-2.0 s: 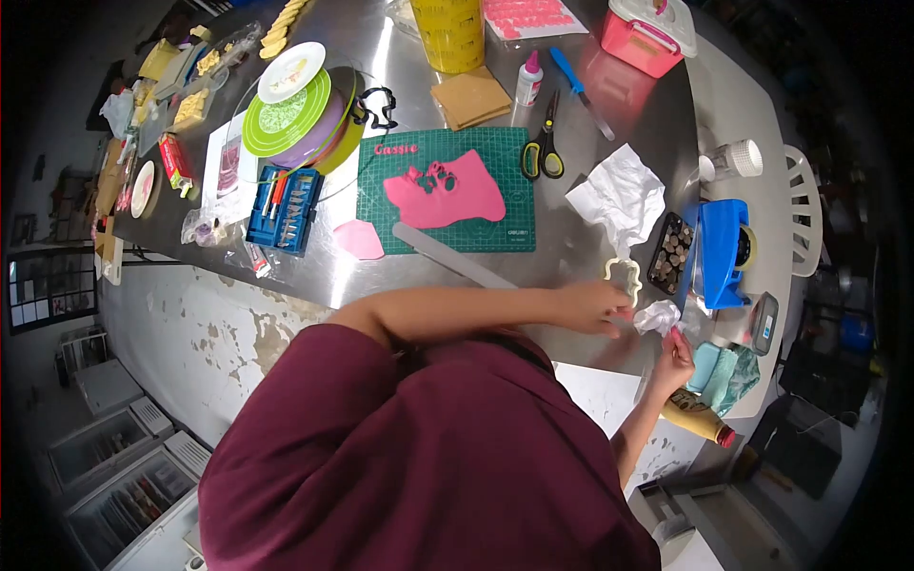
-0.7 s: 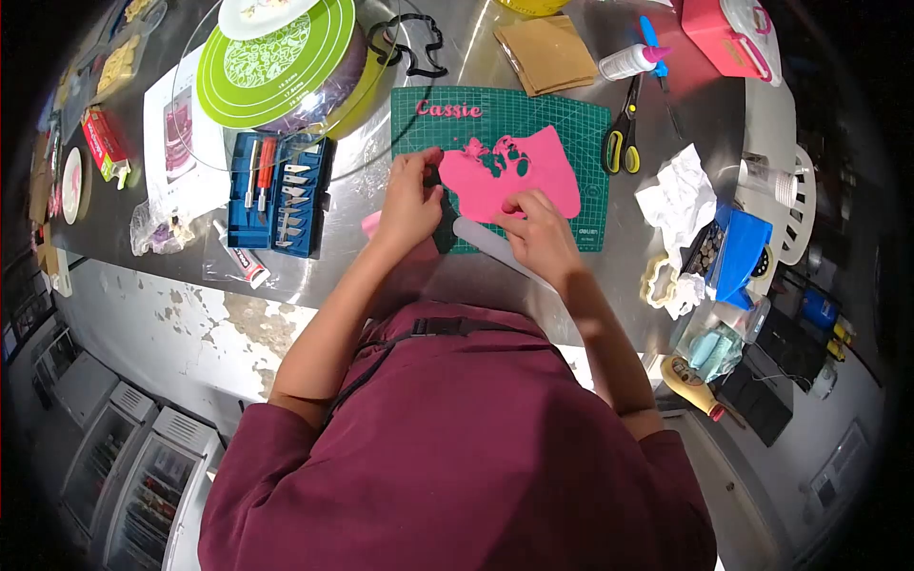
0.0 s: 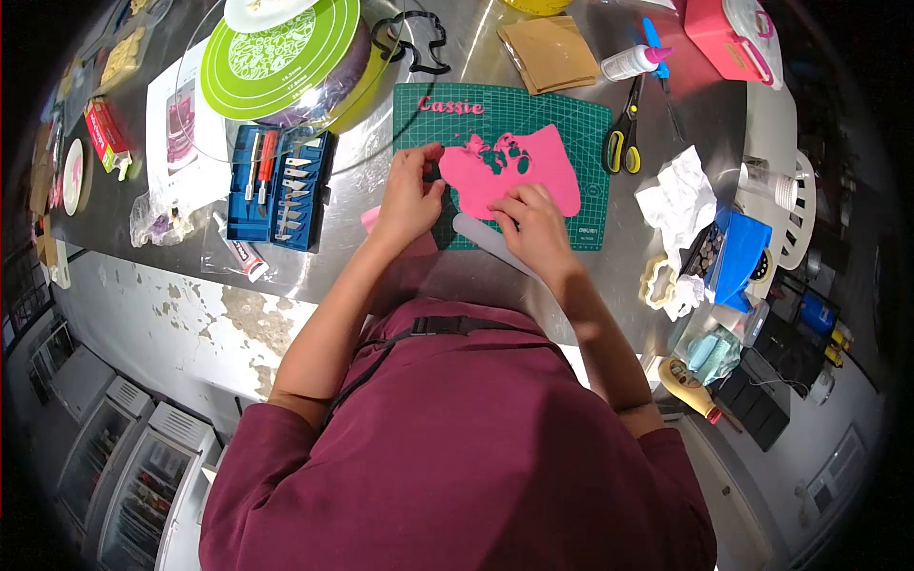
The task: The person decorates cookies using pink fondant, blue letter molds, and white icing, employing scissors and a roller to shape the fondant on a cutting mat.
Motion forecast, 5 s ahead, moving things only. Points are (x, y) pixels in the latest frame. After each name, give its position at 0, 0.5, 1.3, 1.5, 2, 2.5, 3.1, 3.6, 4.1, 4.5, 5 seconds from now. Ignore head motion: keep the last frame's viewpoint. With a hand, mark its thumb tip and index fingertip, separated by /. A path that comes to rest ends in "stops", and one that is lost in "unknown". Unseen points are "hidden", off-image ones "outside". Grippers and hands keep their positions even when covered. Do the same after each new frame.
bright pink fondant: (511, 174) (512, 174) (511, 174) (512, 174) (510, 176) (514, 172) (515, 173) (537, 164) (518, 202) (518, 203) (479, 223)
left hand: (439, 184)/(439, 146) (439, 183)/(440, 145) (440, 181)/(438, 145) (441, 182)/(438, 146) (442, 182)/(440, 149) (448, 180)/(441, 144) (446, 160)/(445, 151) (547, 226)/(554, 205) (504, 204)/(521, 152) (510, 200)/(518, 172) (459, 204)/(464, 198)
right hand: (500, 214)/(496, 206) (500, 214)/(498, 209) (499, 212)/(498, 207) (494, 213)/(495, 206) (523, 213)/(527, 213) (649, 223)/(653, 220) (697, 230)/(693, 231) (556, 170)/(576, 143) (535, 227)/(540, 217) (536, 212)/(535, 193) (517, 155)/(508, 129)

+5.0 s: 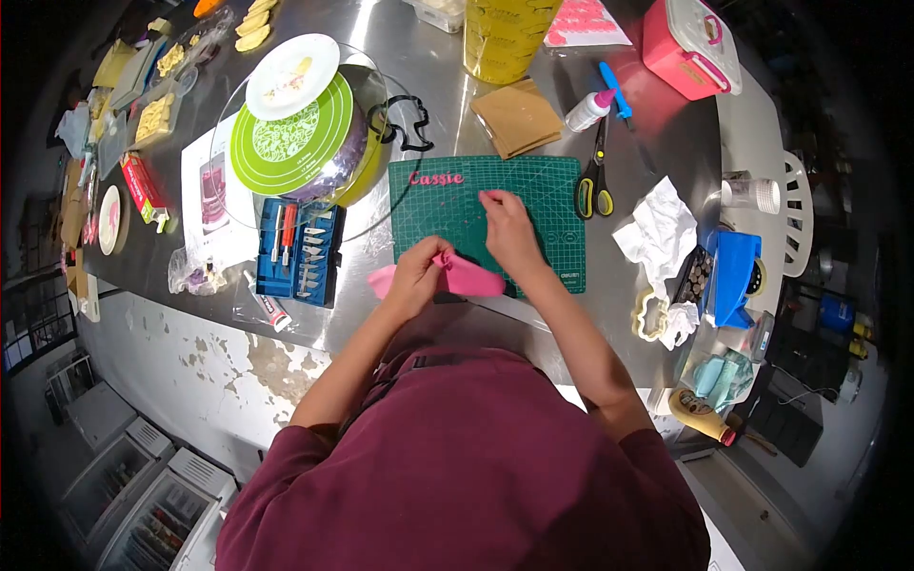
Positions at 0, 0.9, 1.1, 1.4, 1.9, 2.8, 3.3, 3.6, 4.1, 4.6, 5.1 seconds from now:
bright pink fondant: (466, 277) (449, 277) (450, 277) (445, 273) (483, 223) (467, 218) (470, 221) (480, 255) (477, 237) (485, 232) (538, 312)
left hand: (443, 261)/(448, 256) (427, 269)/(432, 267) (428, 270)/(434, 268) (420, 267)/(426, 269) (469, 224)/(464, 188) (454, 238)/(457, 207) (453, 231)/(458, 202) (466, 265)/(474, 240) (461, 246)/(468, 220) (480, 258)/(469, 202) (532, 337)/(554, 284)
right hand: (494, 215)/(483, 193) (465, 207)/(454, 191) (449, 206)/(442, 191) (469, 218)/(468, 213) (495, 232)/(494, 202) (475, 222)/(472, 196) (474, 220)/(470, 203) (488, 259)/(492, 242) (483, 230)/(486, 218) (496, 223)/(498, 197) (559, 265)/(547, 279)

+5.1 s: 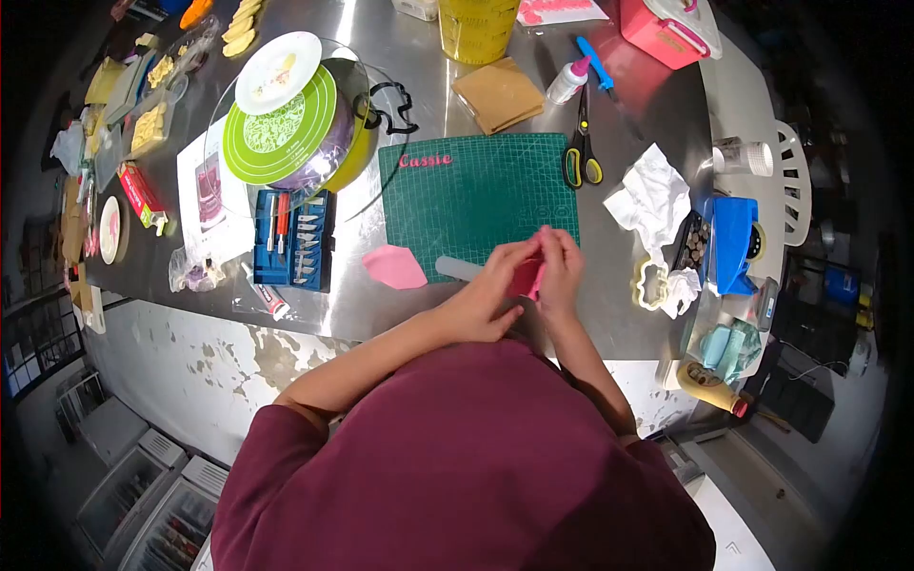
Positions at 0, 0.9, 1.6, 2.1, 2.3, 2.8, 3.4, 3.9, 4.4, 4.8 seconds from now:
bright pink fondant: (528, 276) (587, 293) (602, 307) (610, 299) (610, 299) (602, 296) (617, 304) (605, 255) (592, 262) (517, 250)
left hand: (525, 301)/(541, 243) (521, 239)/(525, 208) (540, 282)/(541, 278) (583, 282)/(580, 275) (620, 297)/(617, 290) (613, 313)/(613, 307) (626, 325)/(622, 319) (620, 291)/(619, 260) (592, 285)/(596, 254) (487, 281)/(478, 237)
right hand: (547, 228)/(536, 244) (610, 250)/(606, 259) (620, 278)/(618, 280) (630, 282)/(625, 279) (627, 279)/(621, 275) (640, 284)/(629, 269) (642, 289)/(627, 298) (639, 238)/(621, 245) (604, 251)/(581, 238) (521, 227)/(503, 245)

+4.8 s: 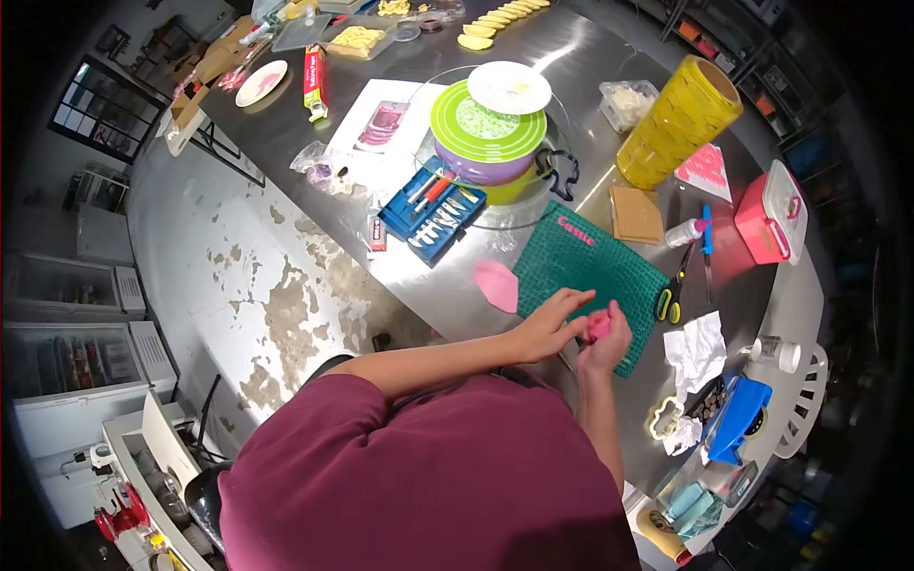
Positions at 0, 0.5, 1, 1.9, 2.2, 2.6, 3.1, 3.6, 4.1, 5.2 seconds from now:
bright pink fondant: (597, 327) (388, 209) (369, 190) (342, 162) stops
small crumpled white tissue: (684, 435) (684, 435) (684, 435) (684, 435) (684, 435) (684, 435) (687, 436) (663, 371) (673, 389) (597, 275)
cream scalloped cookie cutter: (664, 418) (664, 418) (664, 418) (664, 418) (664, 418) (664, 418) (664, 418) (664, 418) (631, 356) (653, 367)
left hand: (586, 323)/(595, 291) (360, 167)/(370, 191) (305, 158)/(306, 151) (313, 155)/(314, 149) (348, 180)/(353, 170) (481, 302)/(502, 294) (535, 329)/(553, 322) (537, 277)/(552, 265) (614, 364)/(632, 349) (524, 280)/(546, 255)
right hand: (620, 305)/(601, 311) (381, 188)/(397, 159) (347, 180)/(346, 171) (356, 199)/(354, 185) (498, 281)/(502, 282) (637, 384)/(645, 375) (683, 433)/(687, 435) (661, 370)/(671, 360) (672, 384)/(682, 386) (585, 294)/(589, 281)

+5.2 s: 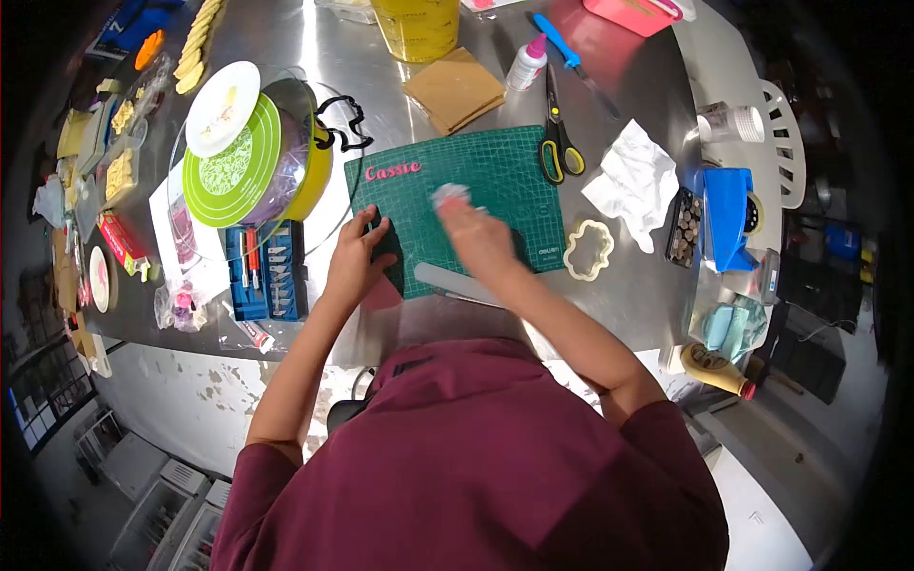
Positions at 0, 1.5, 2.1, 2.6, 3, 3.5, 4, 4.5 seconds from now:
small crumpled white tissue: (451, 198) (450, 173) (456, 201) (431, 236) (519, 180) (433, 251) (470, 272) (517, 284)
left hand: (386, 262)/(386, 222) (385, 263)/(382, 223) (386, 262)/(375, 224) (389, 259)/(377, 225) (389, 259)/(377, 225) (384, 231)/(374, 213) (446, 259)/(447, 243) (504, 301)/(516, 279)
right hand: (454, 227)/(448, 210) (458, 204)/(449, 182) (468, 235)/(456, 213) (439, 270)/(425, 247) (522, 212)/(508, 185) (431, 251)/(421, 230) (471, 251)/(457, 236) (515, 268)/(507, 257)

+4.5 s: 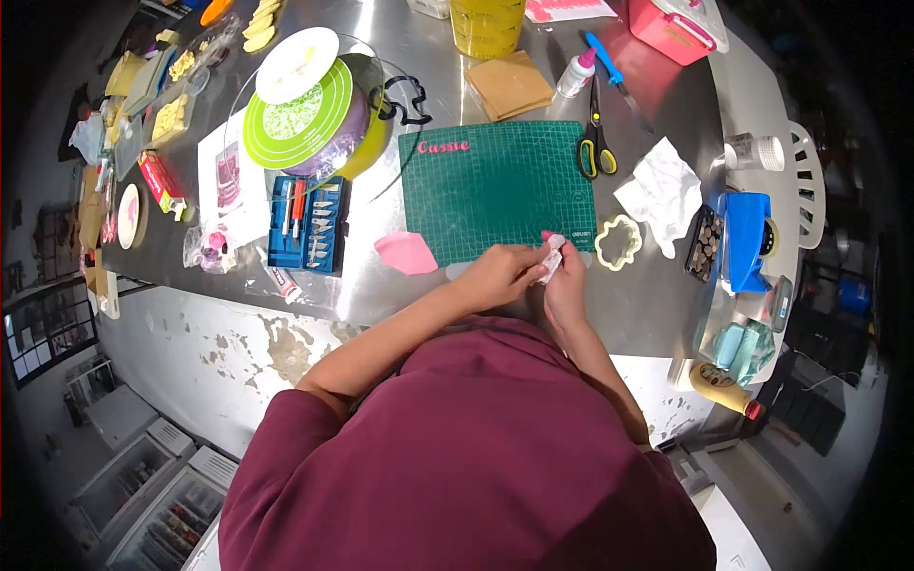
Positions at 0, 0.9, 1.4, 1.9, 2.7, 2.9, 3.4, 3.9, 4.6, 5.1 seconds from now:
light pink fondant piece: (407, 253) (412, 253) (409, 248) (501, 229) (540, 239) (537, 241) (531, 245) (491, 198) stops
small crumpled white tissue: (551, 258) (649, 277) stops
left hand: (537, 273)/(551, 255) (389, 247)/(383, 232) (396, 250)/(390, 218) (467, 230)/(465, 190) (490, 240)/(475, 193) (478, 240)/(476, 246) (476, 239)/(456, 247) (467, 197)/(453, 178) (474, 226)/(482, 199) (447, 211)/(448, 202)
right hand: (549, 249)/(542, 238) (664, 259)/(668, 256) (644, 252)/(648, 244) (537, 222)/(527, 202) (581, 258)/(585, 255) (586, 264)/(593, 261) (578, 259)/(591, 260) (517, 199)/(523, 192) (487, 212)/(485, 183) (516, 200)/(517, 188)

